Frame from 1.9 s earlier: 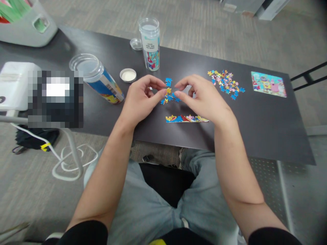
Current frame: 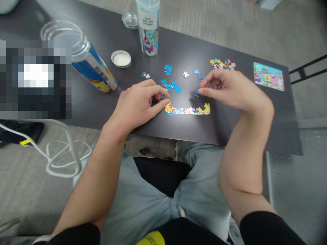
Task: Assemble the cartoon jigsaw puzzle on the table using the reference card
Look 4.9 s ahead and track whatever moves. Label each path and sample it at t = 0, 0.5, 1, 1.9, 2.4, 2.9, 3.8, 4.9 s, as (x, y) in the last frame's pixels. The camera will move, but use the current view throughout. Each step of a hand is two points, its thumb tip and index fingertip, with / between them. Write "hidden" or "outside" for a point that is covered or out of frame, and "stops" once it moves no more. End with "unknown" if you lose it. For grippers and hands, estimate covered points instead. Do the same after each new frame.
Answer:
pale green puzzle piece: (186, 74) (186, 74) (186, 74) (187, 80) (185, 90) (186, 95) (180, 99) (171, 103)
left hand: (169, 104)/(167, 100) (169, 107)/(166, 105) (173, 110)/(167, 104) (170, 100)/(173, 88) (169, 98)/(169, 87) (174, 104)/(177, 94) (169, 104)/(172, 87) (168, 111)/(171, 86)
right hand: (194, 94)/(200, 92) (193, 108)/(203, 102) (197, 114)/(208, 107) (187, 85)/(184, 81) (184, 90)/(190, 90) (185, 98)/(190, 97) (178, 105)/(181, 99) (168, 107)/(173, 103)

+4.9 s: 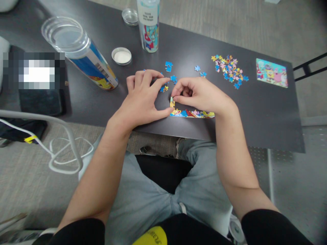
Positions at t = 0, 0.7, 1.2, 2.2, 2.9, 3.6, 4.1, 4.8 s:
blue and yellow puzzle piece: (165, 88) (165, 88) (162, 90) (189, 97) (202, 101) (209, 98) (216, 98) (211, 101)
blue and pink puzzle piece: hidden hidden (152, 89) (154, 86) (162, 86) stops
left hand: (169, 108)/(172, 83) (156, 88)/(154, 73) (146, 88)/(147, 83) (151, 87)/(149, 86) (154, 86)/(148, 86) (157, 90)/(156, 86) stops
right hand: (169, 104)/(174, 100) (173, 79)/(181, 79) (171, 93)/(162, 91) (190, 100)/(192, 98) (197, 101)/(202, 100) (210, 102)/(212, 100) (207, 99)/(214, 95) (203, 104)/(212, 100)

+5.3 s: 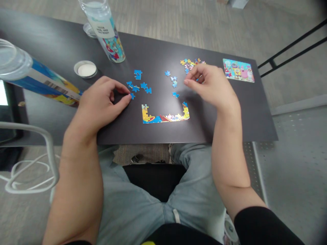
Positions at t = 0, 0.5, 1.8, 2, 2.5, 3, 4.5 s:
blue puzzle piece: (175, 84) (174, 85) (156, 97) (153, 97) (143, 102) (144, 103) (139, 103)
left hand: (130, 98)/(128, 95) (130, 97)/(129, 94) (146, 111)/(135, 88) (146, 112)/(135, 88) (146, 113)/(136, 89) (147, 113)/(137, 89) (114, 91)/(114, 78)
right hand: (177, 82)/(187, 83) (174, 88)/(178, 83) (157, 104)/(159, 97) (152, 105)/(155, 98) (143, 106)/(146, 102) (146, 109)/(147, 100) (176, 95)/(178, 95)

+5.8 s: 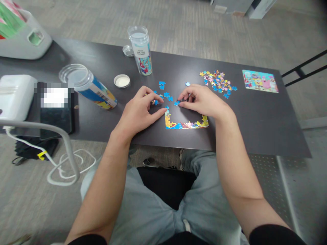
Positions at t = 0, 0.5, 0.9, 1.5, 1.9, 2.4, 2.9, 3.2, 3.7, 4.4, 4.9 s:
blue puzzle piece: (194, 88) (194, 88) (194, 88) (194, 88) (194, 88) (192, 88) (183, 92) stops
left hand: (162, 110)/(161, 103) (165, 116)/(163, 107) (162, 112)/(162, 106) (161, 110)/(161, 105) (167, 114)/(169, 100) (164, 108)/(164, 97) (150, 99)/(153, 89) (155, 103)/(159, 93) (155, 103)/(155, 91) (153, 103)/(154, 92) (156, 104)/(161, 95)
right hand: (180, 105)/(179, 103) (180, 110)/(181, 106) (180, 110)/(176, 106) (198, 91)/(194, 86) (192, 94)/(187, 80) (189, 97)/(184, 86) (186, 99)/(180, 89) (179, 100)/(172, 90) (171, 94)/(163, 83) (172, 90)/(169, 85) (180, 81)/(178, 79)

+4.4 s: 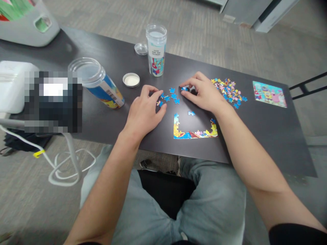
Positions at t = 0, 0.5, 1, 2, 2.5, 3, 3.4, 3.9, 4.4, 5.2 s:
blue puzzle piece: (177, 101) (177, 101) (177, 101) (183, 93) (179, 97) (179, 103) (178, 102) (179, 108) (180, 110) (182, 106)
left hand: (161, 106)/(163, 94) (164, 107)/(170, 98) (168, 107)/(173, 93) (168, 108)/(169, 93) (168, 108)/(170, 94) (168, 108)/(169, 93) (173, 116)/(172, 95) stops
right hand: (182, 93)/(179, 89) (191, 86)/(188, 83) (195, 84)/(192, 80) (185, 94)/(185, 92) (183, 101)/(182, 100) (178, 99)/(182, 100) (179, 106)/(178, 102) (176, 112)/(180, 104) (176, 116)/(181, 110) (176, 113)/(182, 107)

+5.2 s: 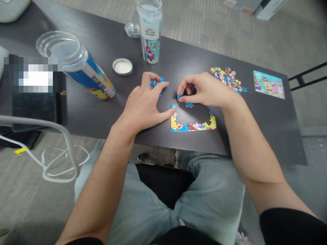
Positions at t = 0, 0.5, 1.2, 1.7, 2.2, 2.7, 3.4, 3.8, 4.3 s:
blue puzzle piece: (179, 97) (171, 104) stops
blue puzzle piece: (189, 89) (189, 89) (189, 89) (189, 89) (186, 92) (182, 97) (197, 100) (199, 98) hidden
left hand: (170, 110)/(169, 86) (168, 110)/(167, 87) (169, 110)/(169, 86) (169, 111)/(169, 86) (169, 107)/(168, 86) (167, 106)/(167, 87) (155, 91)/(154, 80) (164, 94)/(165, 89) (156, 92)/(163, 85)
right hand: (173, 104)/(179, 98) (167, 110)/(171, 100) (168, 107)/(171, 99) (186, 82)/(192, 80) (184, 97)/(188, 93) (180, 104)/(186, 97) (193, 105)/(199, 92) (178, 92)/(184, 86) (173, 94)/(170, 88)

